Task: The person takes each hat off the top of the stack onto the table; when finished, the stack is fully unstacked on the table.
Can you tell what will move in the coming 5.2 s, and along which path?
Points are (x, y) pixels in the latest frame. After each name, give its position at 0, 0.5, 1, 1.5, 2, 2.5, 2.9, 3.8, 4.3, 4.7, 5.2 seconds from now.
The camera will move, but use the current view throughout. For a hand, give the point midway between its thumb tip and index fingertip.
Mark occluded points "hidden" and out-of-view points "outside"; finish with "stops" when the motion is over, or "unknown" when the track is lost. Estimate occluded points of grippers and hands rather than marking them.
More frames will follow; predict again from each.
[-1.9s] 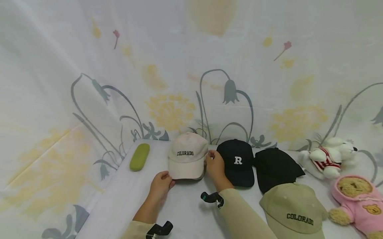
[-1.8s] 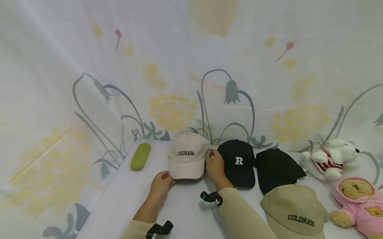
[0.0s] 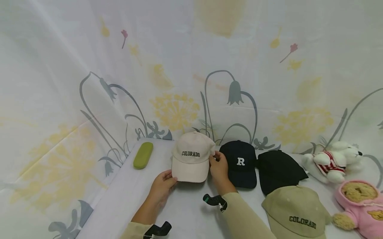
cream COLORADO baseball cap: (192, 157) (198, 160) (204, 167) (212, 179) (223, 191) (232, 199) (237, 205) (243, 207) (244, 208) (247, 208) (249, 208)
left hand: (177, 174) (181, 177) (184, 184) (190, 194) (196, 200) (202, 205) (206, 209) (214, 215) (218, 216) (220, 216) (221, 216)
right hand: (213, 153) (218, 154) (223, 159) (230, 168) (240, 177) (247, 186) (252, 194) (259, 199) (260, 202) (260, 204) (263, 203)

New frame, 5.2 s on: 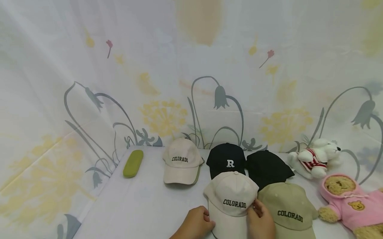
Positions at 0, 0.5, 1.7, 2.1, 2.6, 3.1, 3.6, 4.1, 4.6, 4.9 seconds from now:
cream COLORADO baseball cap: (232, 204) (230, 204) (215, 194) stops
left hand: (213, 219) (211, 218) (171, 190) (165, 183) (164, 179) (165, 179) stops
right hand: (253, 203) (253, 203) (234, 177) (214, 164) (200, 159) stops

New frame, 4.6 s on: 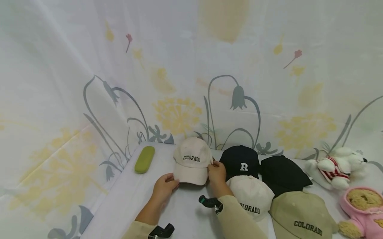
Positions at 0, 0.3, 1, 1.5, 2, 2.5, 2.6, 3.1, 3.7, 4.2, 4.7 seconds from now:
cream COLORADO baseball cap: (193, 161) (192, 162) (190, 168) (188, 176) (186, 185) (182, 197) (181, 200) (181, 208) (183, 209) (184, 209) (185, 206)
left hand: (179, 177) (179, 178) (177, 187) (172, 196) (169, 204) (164, 216) (163, 219) (163, 229) (168, 229) (168, 227) (161, 210)
right hand: (213, 162) (213, 162) (212, 167) (211, 174) (210, 183) (207, 193) (206, 194) (207, 204) (210, 205) (211, 206) (217, 191)

